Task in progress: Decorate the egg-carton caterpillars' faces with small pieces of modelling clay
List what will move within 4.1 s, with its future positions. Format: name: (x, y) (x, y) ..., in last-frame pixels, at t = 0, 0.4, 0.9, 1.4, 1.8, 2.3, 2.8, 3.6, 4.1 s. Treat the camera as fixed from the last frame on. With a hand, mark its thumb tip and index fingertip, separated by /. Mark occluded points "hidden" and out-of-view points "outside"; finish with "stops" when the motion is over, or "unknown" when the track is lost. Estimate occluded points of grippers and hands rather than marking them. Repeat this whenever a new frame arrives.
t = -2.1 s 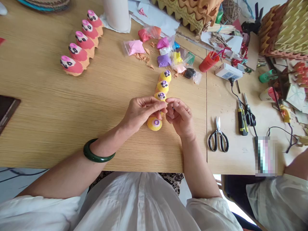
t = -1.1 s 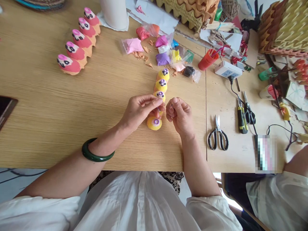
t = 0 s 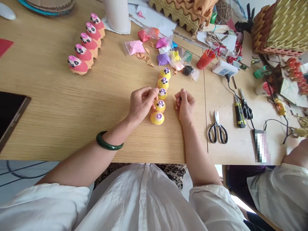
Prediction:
black clay lump: hidden (186, 99) (183, 114) hidden hidden hidden hidden hidden hidden
left hand: (157, 88)/(154, 100) (154, 84)/(152, 99) (151, 85)/(150, 94) (152, 86)/(151, 95) (153, 86)/(152, 95) (154, 88)/(152, 97) (153, 88)/(150, 97) (154, 89)/(149, 98) (168, 96)/(159, 110)
right hand: (185, 83)/(177, 98) (196, 81)/(182, 95) (188, 101)/(180, 111) (189, 94)/(181, 108) (189, 94)/(180, 107) (189, 98)/(180, 109) (181, 103)/(175, 115) (177, 111)/(170, 123) (176, 108)/(172, 104)

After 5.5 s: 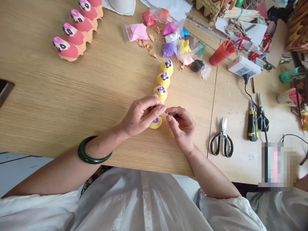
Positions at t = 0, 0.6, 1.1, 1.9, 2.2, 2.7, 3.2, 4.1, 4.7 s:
left hand: (172, 108)/(157, 117) (167, 109)/(159, 117) (165, 107)/(158, 118) (167, 111)/(163, 116) (168, 109)/(163, 115) (169, 111)/(165, 117) (170, 111)/(165, 117) (168, 112)/(170, 111) (170, 116)/(176, 112)
right hand: (167, 116)/(165, 113) (165, 117)/(166, 118) (166, 116)/(166, 119) (168, 114)/(168, 116) (167, 114)/(166, 113) (167, 115)/(164, 112) (166, 115)/(165, 112) (171, 112)/(172, 115) (173, 108)/(173, 117)

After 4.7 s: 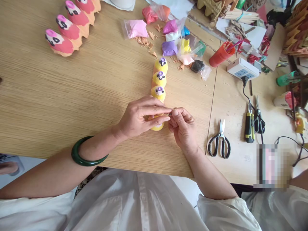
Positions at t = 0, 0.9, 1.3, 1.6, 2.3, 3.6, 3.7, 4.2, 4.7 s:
tiny black clay strip: (170, 114) (167, 111) (166, 109) hidden hidden hidden hidden hidden hidden
left hand: (169, 117)/(175, 113) (163, 105)/(167, 107) (164, 109)/(167, 109) (163, 104)/(164, 104) (165, 111)/(169, 111) (171, 113)/(166, 113) (172, 115)/(165, 114) (171, 115)/(171, 117) (170, 111)/(164, 112)
right hand: (173, 109)/(172, 118) (176, 108)/(164, 113) (175, 108)/(165, 113) (180, 106)/(169, 113) (178, 105)/(168, 114) (173, 111)/(167, 123) (171, 112)/(167, 124) (169, 113)/(167, 124) (174, 111)/(166, 122)

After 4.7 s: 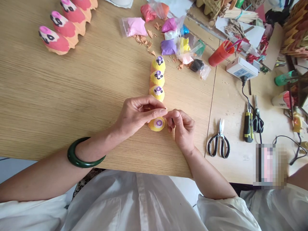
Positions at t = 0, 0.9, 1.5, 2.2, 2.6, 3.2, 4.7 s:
left hand: (170, 111)/(163, 112) (171, 115)/(167, 116) (171, 117)/(172, 113) (168, 114)/(171, 113) (168, 114)/(170, 112) (166, 109)/(169, 109) (169, 109)/(167, 111)
right hand: (174, 111)/(165, 122) (170, 111)/(167, 124) (171, 112)/(167, 120) (170, 111)/(166, 119) (170, 111)/(168, 119) (171, 109)/(168, 115) (167, 111)/(164, 116)

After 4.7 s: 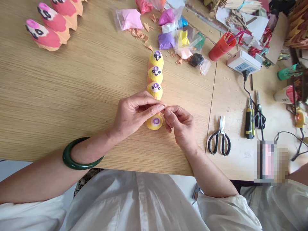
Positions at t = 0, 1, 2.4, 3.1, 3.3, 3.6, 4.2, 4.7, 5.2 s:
black clay lump: hidden hidden (181, 116) (181, 103) (181, 100) (173, 95) (172, 95) (171, 95) hidden
tiny black clay strip: (164, 107) (165, 108) (165, 111) (171, 104) (168, 95) (160, 91) stops
left hand: (167, 106)/(165, 109) (166, 108)/(165, 109) (166, 112)/(166, 112) (152, 92)/(152, 77) (151, 95)/(155, 80) (151, 94)/(159, 82) (155, 95)/(160, 84) (156, 96)/(160, 84) (157, 93)/(160, 83)
right hand: (165, 109)/(163, 114) (166, 107)/(164, 115) (167, 113)/(166, 112) (174, 100)/(173, 104) (170, 92)/(169, 97) (159, 90)/(160, 93) (157, 89)/(159, 91) (156, 90)/(159, 92) (165, 86)/(161, 88)

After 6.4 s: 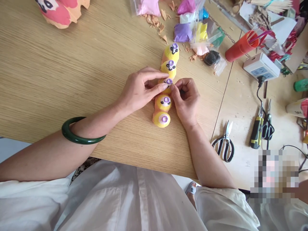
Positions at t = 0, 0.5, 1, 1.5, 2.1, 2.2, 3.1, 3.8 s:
yellow egg-carton caterpillar: (166, 85) (166, 86) (166, 86) (166, 86) (169, 84) (169, 83) (171, 78) (183, 72)
black clay lump: hidden hidden hidden hidden hidden hidden (187, 99) (194, 100)
left hand: (169, 84)/(171, 78) (165, 86)/(170, 79) (167, 85)/(170, 79) (165, 88)/(170, 79) (162, 87)/(169, 76) (161, 85)/(167, 74) (167, 97)/(170, 89) (172, 98)/(179, 97)
right hand: (172, 83)/(174, 89) (174, 83)/(173, 88) (173, 82)/(173, 88) (174, 81)/(174, 88) (184, 78)/(180, 88) (186, 76)/(181, 87) (179, 93)/(179, 94) (189, 99)/(188, 97)

